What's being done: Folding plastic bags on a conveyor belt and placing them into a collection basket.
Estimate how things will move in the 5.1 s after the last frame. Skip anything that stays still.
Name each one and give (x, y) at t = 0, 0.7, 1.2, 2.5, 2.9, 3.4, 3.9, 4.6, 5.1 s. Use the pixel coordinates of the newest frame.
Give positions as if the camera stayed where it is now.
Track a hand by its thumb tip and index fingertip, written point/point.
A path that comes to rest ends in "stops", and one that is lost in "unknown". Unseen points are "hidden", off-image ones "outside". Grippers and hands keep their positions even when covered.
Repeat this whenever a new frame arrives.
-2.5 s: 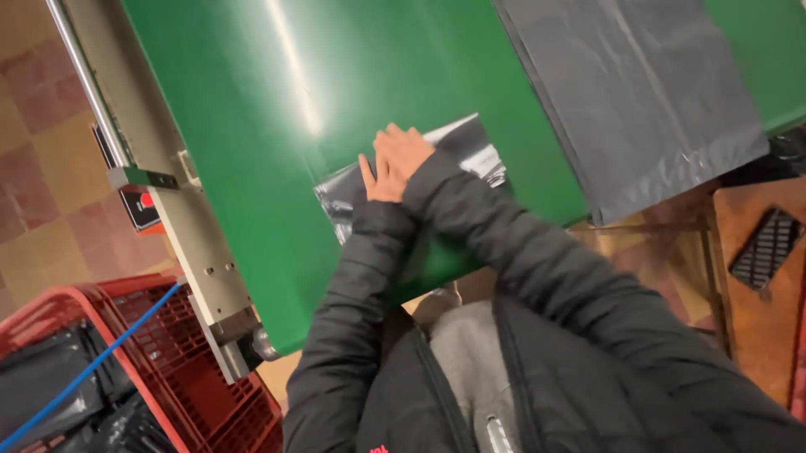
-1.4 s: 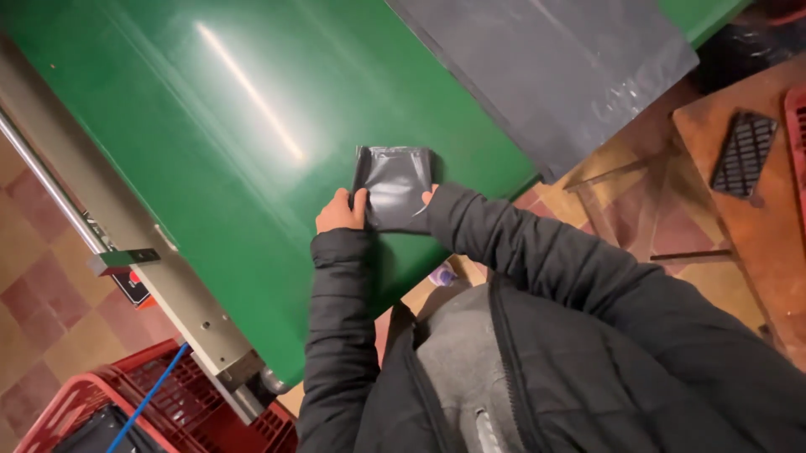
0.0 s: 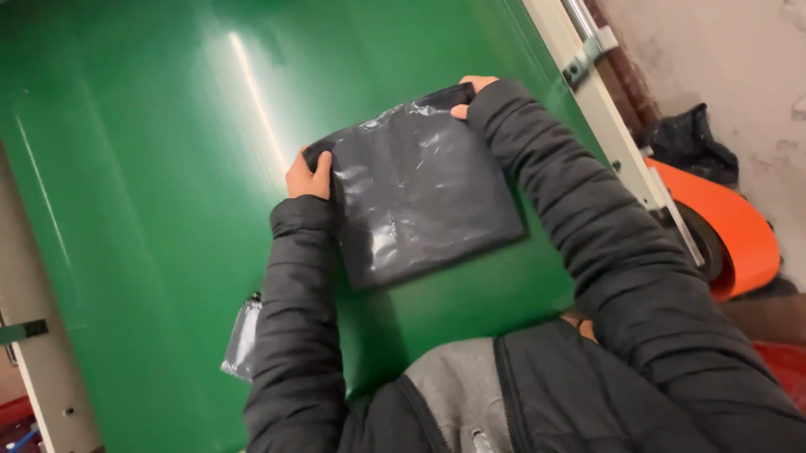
glossy dark gray plastic bag: (246, 340) (246, 340) (246, 340) (246, 340) (283, 388) (286, 356) (526, 450) hidden hidden
matte dark gray plastic bag: (422, 189) (420, 201) (421, 224) (489, 250) (285, 340) (294, 349) outside outside outside
left hand: (327, 154)/(316, 146) (326, 188)/(368, 182) (352, 248)/(341, 228) (445, 264)/(433, 258) (252, 342)/(234, 334) (282, 324)/(262, 314) outside (501, 393)/(507, 382) (524, 431)/(527, 417)
right hand: (456, 112)/(462, 94) (440, 129)/(434, 116) (487, 243)/(477, 233) (491, 259)/(486, 238) (312, 348)/(311, 305) (302, 363)/(312, 306) (546, 431)/(555, 409) outside outside

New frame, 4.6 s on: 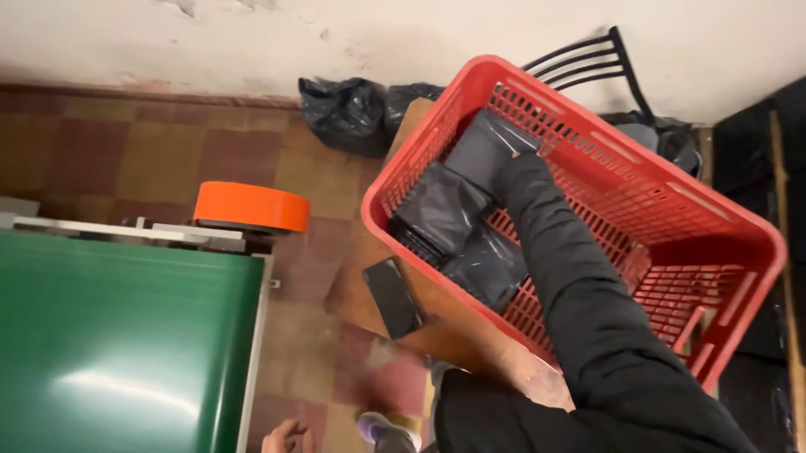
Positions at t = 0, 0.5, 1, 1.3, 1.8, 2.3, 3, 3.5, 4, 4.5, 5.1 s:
matte dark gray plastic bag: (489, 148) (437, 197) hidden hidden hidden hidden hidden hidden hidden hidden hidden
left hand: (307, 428)/(294, 419) outside outside outside outside outside outside outside outside outside outside
right hand: (500, 143)/(511, 138) (319, 204)/(311, 174) outside outside outside outside outside outside outside outside outside

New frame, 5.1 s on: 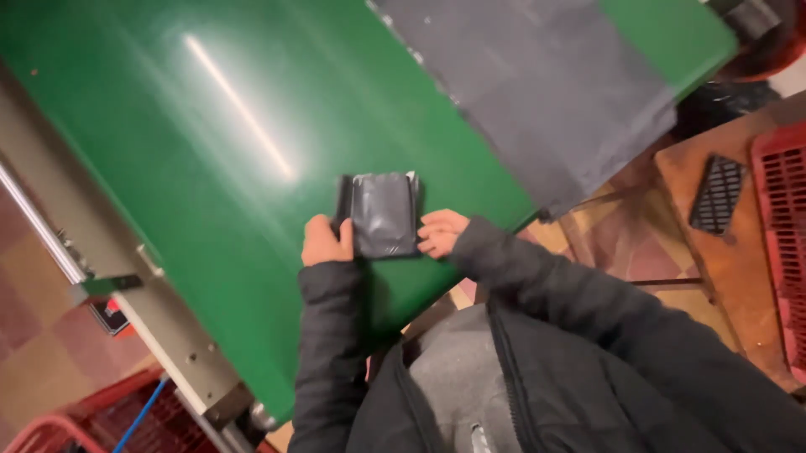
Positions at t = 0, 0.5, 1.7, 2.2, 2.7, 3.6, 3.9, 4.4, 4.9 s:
glossy dark gray plastic bag: (383, 215) (370, 220) (370, 220) (370, 220) (370, 220) (370, 220) (370, 220) (393, 227) (398, 224)
matte dark gray plastic bag: (535, 86) (512, 65) (492, 81) (491, 81) (514, 91) (539, 95) (576, 82) (398, 198) (404, 210)
left hand: (354, 219)/(335, 223) (552, 198)/(565, 173) (410, 71)/(389, 79) (418, 89)/(445, 77) (493, 137)/(455, 128) (515, 76)/(493, 80) (553, 99)/(532, 101) (359, 208)/(339, 212) (374, 205)/(357, 196)
right hand: (441, 240)/(435, 226) (622, 145)/(617, 113) outside outside (575, 80)/(559, 66) (585, 104)/(568, 105) (576, 105)/(569, 85) (412, 210)/(405, 174) (413, 223)/(410, 157)

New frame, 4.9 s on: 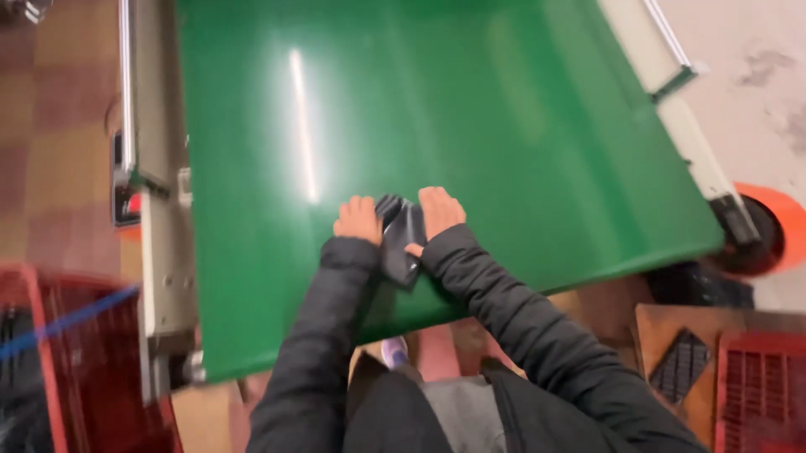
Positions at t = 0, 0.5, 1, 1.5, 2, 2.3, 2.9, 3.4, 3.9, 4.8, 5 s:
glossy dark gray plastic bag: (394, 242) (684, 347) hidden hidden hidden hidden hidden hidden hidden hidden hidden
matte dark gray plastic bag: (403, 239) (681, 339) outside (776, 443) hidden hidden hidden hidden hidden hidden hidden
glossy dark gray plastic bag: hidden hidden hidden hidden (303, 60) (303, 60) (300, 189) (293, 191) (325, 205) (346, 157) (346, 156)
left hand: (382, 220)/(371, 206) (677, 339)/(707, 324) (671, 341)/(685, 316) (651, 335)/(661, 314) (519, 313)/(502, 324) (391, 307)/(374, 298) (363, 272)/(336, 229) (360, 317)/(345, 276) (291, 337)/(295, 322) (275, 142)/(265, 141) (301, 135)/(285, 125)
right hand: (407, 247)/(430, 191) (672, 358)/(681, 326) outside (733, 439)/(736, 444) (786, 331)/(774, 322) (482, 236)/(473, 237) (438, 266)/(440, 261) (391, 254)/(410, 247) (466, 292)/(450, 289) (362, 129)/(363, 107) (368, 125)/(368, 123)

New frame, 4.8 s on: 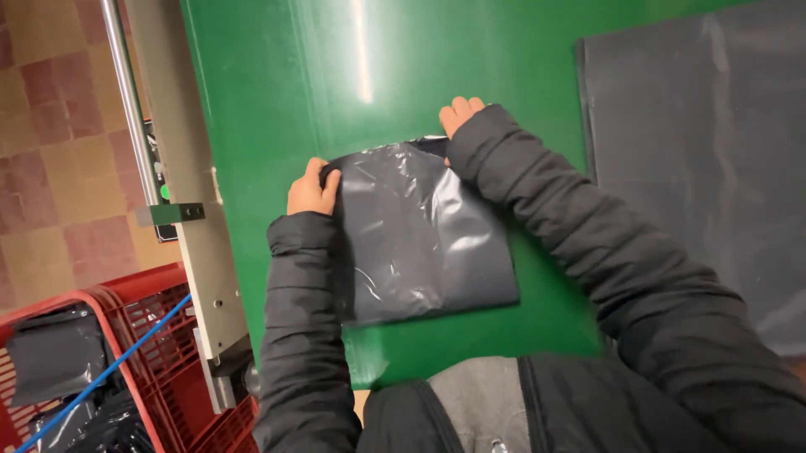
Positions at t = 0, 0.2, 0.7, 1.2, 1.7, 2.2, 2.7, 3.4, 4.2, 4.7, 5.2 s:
glossy dark gray plastic bag: (424, 233) (425, 242) (387, 303) (414, 311) (426, 284) (415, 306) (449, 304) (452, 289) stops
matte dark gray plastic bag: (705, 164) (705, 164) (705, 164) (705, 164) (705, 164) (705, 164) (705, 164) (705, 164) (641, 207) (616, 199) (619, 216)
left hand: (335, 171)/(323, 167) (367, 191)/(347, 176) (303, 232)/(365, 218) (384, 271)/(369, 243) (433, 278)/(417, 240) (403, 326)/(376, 274) (412, 340)/(407, 336) (534, 361)/(536, 335) (668, 273)/(659, 271) (603, 142)/(572, 132) (539, 201)/(584, 191)
right hand: (446, 159)/(450, 125) (453, 144)/(454, 135) (467, 271)/(453, 268) (472, 315)/(465, 302) (495, 223)/(513, 192) (420, 281)/(441, 237) (443, 323)/(433, 314) (591, 344)/(582, 335) outside (743, 123)/(763, 84) (803, 256)/outside

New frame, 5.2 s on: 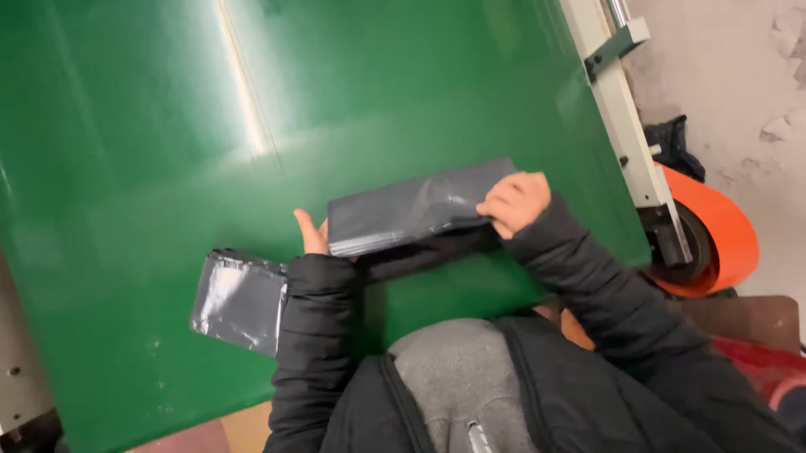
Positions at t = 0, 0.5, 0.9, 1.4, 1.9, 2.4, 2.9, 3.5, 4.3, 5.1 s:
glossy dark gray plastic bag: (239, 302) (239, 302) (239, 302) (239, 302) (263, 311) (268, 309) (394, 363) hidden hidden hidden
matte dark gray plastic bag: (422, 211) (431, 215) (454, 223) (483, 229) (288, 283) (286, 295) (384, 333) (696, 452) hidden hidden
glossy dark gray plastic bag: hidden hidden hidden hidden hidden hidden hidden hidden (146, 325) (158, 286)
left hand: (302, 205)/(355, 191) (388, 283)/(386, 279) (424, 218)/(420, 228) (451, 236)/(436, 230) (235, 288)/(215, 285) (257, 281)/(243, 267) (404, 349)/(395, 326) (555, 431)/(563, 405) (297, 393)/(242, 362) (159, 441)/(154, 435)
right hand: (490, 211)/(482, 205) (445, 275)/(432, 257) (471, 262)/(460, 254) (493, 248)/(490, 228) (290, 305)/(303, 263) (274, 320)/(280, 255) (409, 406)/(436, 349) outside (511, 419)/(511, 397) (310, 349)/(292, 347)

